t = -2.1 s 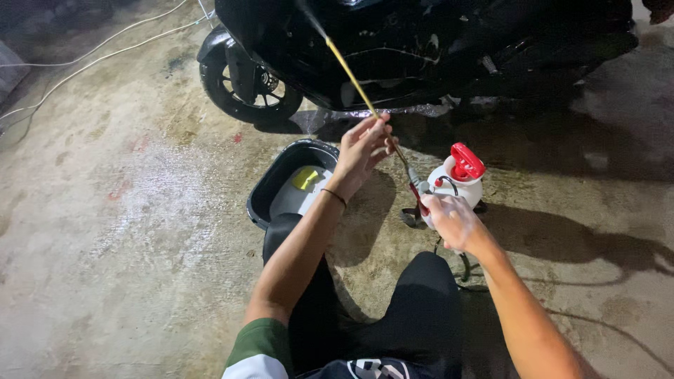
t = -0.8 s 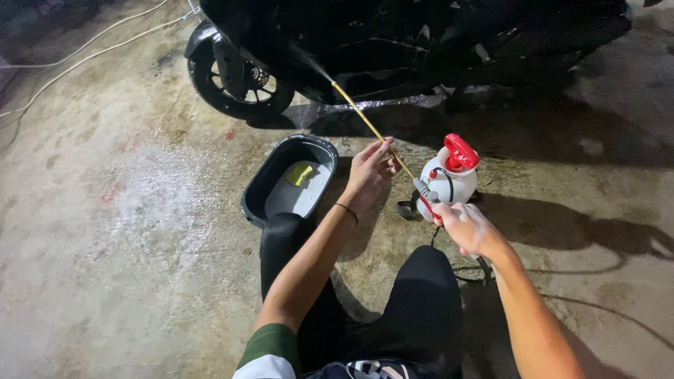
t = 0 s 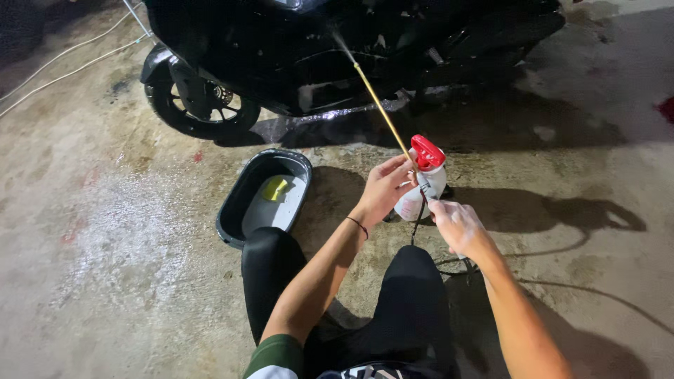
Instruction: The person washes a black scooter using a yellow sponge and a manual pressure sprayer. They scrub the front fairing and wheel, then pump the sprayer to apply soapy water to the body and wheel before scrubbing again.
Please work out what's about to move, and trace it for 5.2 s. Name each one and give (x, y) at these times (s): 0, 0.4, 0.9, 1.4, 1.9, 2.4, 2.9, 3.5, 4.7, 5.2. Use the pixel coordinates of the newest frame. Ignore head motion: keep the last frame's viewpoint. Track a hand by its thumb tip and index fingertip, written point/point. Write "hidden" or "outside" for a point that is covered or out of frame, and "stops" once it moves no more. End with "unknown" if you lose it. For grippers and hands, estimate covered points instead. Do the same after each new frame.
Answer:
brass spray wand with red handle: (405, 151) (405, 144) (419, 123) (422, 124) (399, 141) (396, 129) (397, 131) (498, 173) (465, 158) (452, 158)
left hand: (407, 165)/(414, 157) (413, 163)/(421, 158) (423, 152)/(431, 140) (427, 159)/(437, 148) (406, 165)/(415, 157) (403, 154)/(413, 144) (405, 155)/(415, 146) (509, 195)/(519, 195) (477, 182)/(490, 171) (465, 185)/(476, 171)
right hand: (433, 200)/(434, 221) (430, 189)/(425, 183) (436, 179)/(440, 172) (440, 170)/(444, 182) (419, 180)/(417, 190) (416, 169)/(414, 180) (418, 168)/(417, 182) (528, 213)/(534, 247) (510, 218)/(501, 202) (502, 225)/(485, 203)

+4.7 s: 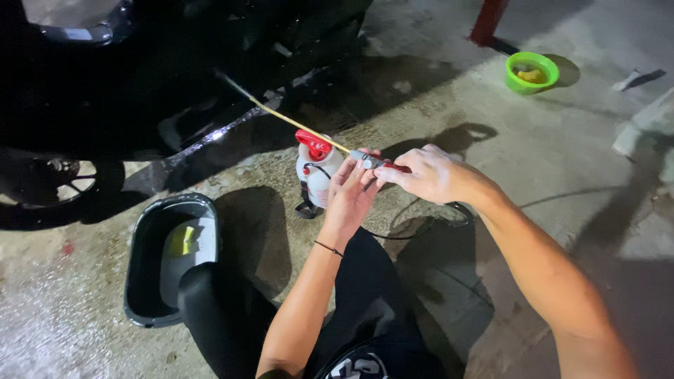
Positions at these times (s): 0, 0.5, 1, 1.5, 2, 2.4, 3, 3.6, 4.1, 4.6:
brass spray wand with red handle: (342, 148) (332, 153) (303, 175) (327, 163) (318, 170) (313, 172) (299, 179) (290, 182) (298, 173) (301, 181)
left hand: (360, 165)/(366, 152) (352, 171)/(356, 156) (324, 186)/(327, 175) (348, 181)/(351, 167) (337, 183)/(341, 172) (330, 187)/(334, 176) (317, 188)/(322, 180) (305, 192)/(309, 182) (315, 185)/(318, 179) (317, 191)/(323, 183)
right hand: (397, 185)/(385, 174) (394, 193)/(373, 180) (352, 195)/(357, 189) (363, 185)/(383, 191) (358, 188)/(377, 189) (351, 190)/(372, 195) (335, 195)/(360, 198) (323, 197)/(343, 198) (332, 192)/(355, 197) (334, 196)/(366, 204)

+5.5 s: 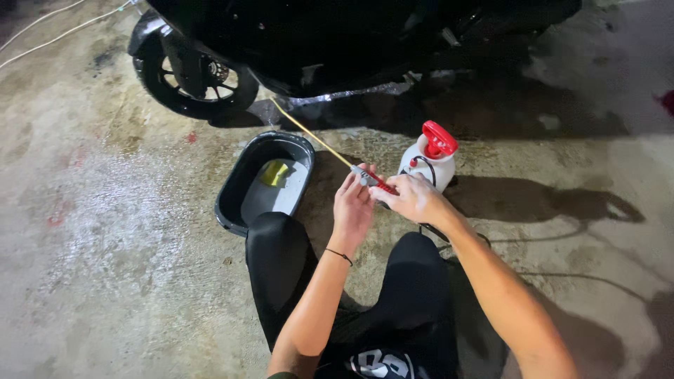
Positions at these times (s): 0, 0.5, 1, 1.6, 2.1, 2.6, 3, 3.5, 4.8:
brass spray wand with red handle: (343, 160) (338, 161) (339, 163) (334, 154) (355, 156) (370, 150) (392, 141) (392, 145) (380, 149)
left hand: (358, 177)/(364, 165) (351, 176)/(357, 165) (350, 179)/(359, 168) (346, 170)/(352, 158) (363, 163)/(371, 158) (377, 162)/(385, 159) (397, 153)/(407, 148) (398, 156)/(407, 153) (388, 161)/(398, 158)
right hand: (377, 195)/(390, 194) (360, 189)/(378, 184) (363, 192)/(383, 201) (362, 181)/(379, 192) (373, 179)/(382, 191) (389, 173)/(405, 185) (407, 166)/(426, 179) (409, 170)/(429, 184) (399, 175)/(417, 188)

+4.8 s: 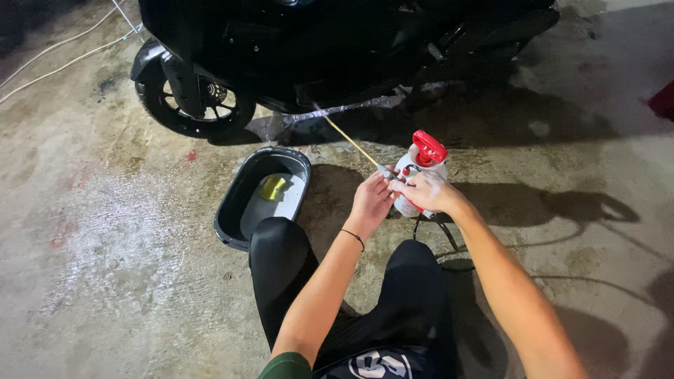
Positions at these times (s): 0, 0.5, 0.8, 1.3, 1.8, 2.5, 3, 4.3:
brass spray wand with red handle: (373, 161) (377, 159) (390, 155) (425, 145) (450, 139) (335, 162) (283, 173) (206, 159)
left hand: (381, 172)/(390, 169) (383, 170)/(390, 166) (396, 166)/(405, 161) (429, 164)/(437, 158) (451, 159)/(464, 155) (349, 181)/(356, 171) (299, 191)/(304, 181) (219, 179)/(230, 172)
right hand: (392, 185)/(411, 197) (394, 183)/(410, 195) (404, 178)/(418, 189) (438, 177)/(455, 198) (459, 180)/(477, 193) (365, 197)/(383, 197) (310, 200)/(324, 208) (213, 190)/(234, 204)

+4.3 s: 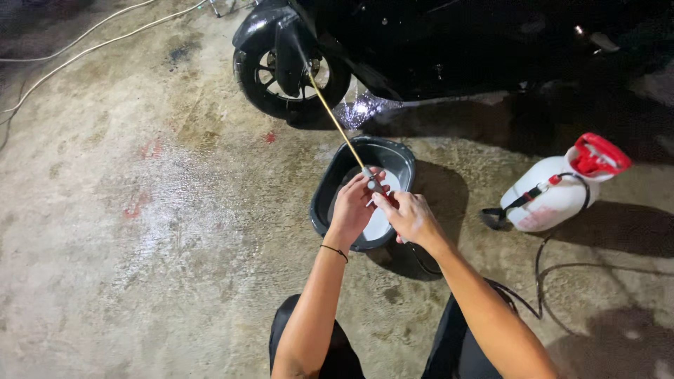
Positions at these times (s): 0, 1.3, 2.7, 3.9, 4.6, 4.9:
brass spray wand with red handle: (356, 156) (336, 140) (311, 167) (333, 174) (358, 171) (358, 166)
left hand: (364, 180)/(374, 172) (340, 159)/(350, 145) (312, 179)/(321, 167) (335, 181)/(343, 179) (357, 180)/(365, 178) (358, 177)/(369, 172)
right hand: (375, 195)/(389, 211) (354, 174)/(358, 201) (325, 190)/(331, 213) (346, 191)/(344, 211) (364, 188)/(366, 210) (365, 192)/(371, 213)

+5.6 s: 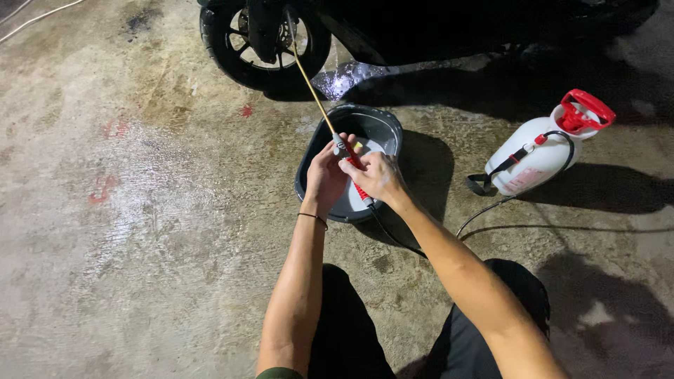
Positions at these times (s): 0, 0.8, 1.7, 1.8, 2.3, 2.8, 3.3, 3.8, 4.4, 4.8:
brass spray wand with red handle: (332, 131) (312, 127) (371, 114) (385, 115) (414, 173) (417, 186) (402, 169) stops
left hand: (332, 145)/(344, 135) (313, 146)/(321, 131) (379, 131)/(386, 124) (395, 130)/(402, 124) (430, 186)/(433, 178) (402, 175)/(399, 171) (310, 145)/(311, 142) (295, 122)/(300, 123) (292, 94)/(292, 95) (294, 103)/(297, 100)
right hand: (343, 165)/(361, 181) (327, 167)/(331, 174) (388, 150)/(403, 167) (400, 149)/(417, 165) (431, 188)/(440, 186) (432, 193)/(439, 176) (355, 152)/(362, 145) (323, 130)/(328, 120) (315, 104)/(320, 102) (312, 99)/(321, 102)

